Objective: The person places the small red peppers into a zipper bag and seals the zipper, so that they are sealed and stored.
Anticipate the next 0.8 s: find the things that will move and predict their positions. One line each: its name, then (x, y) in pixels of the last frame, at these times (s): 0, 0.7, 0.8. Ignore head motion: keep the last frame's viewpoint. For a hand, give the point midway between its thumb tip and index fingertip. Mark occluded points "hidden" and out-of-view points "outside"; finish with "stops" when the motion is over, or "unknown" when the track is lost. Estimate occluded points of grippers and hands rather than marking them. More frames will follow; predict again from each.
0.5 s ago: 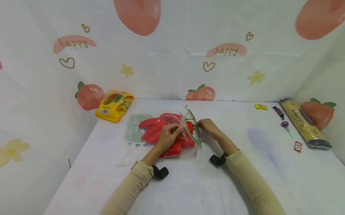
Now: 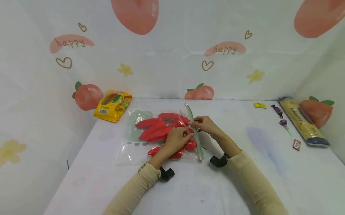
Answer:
clear zipper bag of red peppers: (160, 136) (185, 122) (190, 116)
left hand: (190, 137) (171, 80) (168, 76)
right hand: (190, 123) (193, 95) (197, 85)

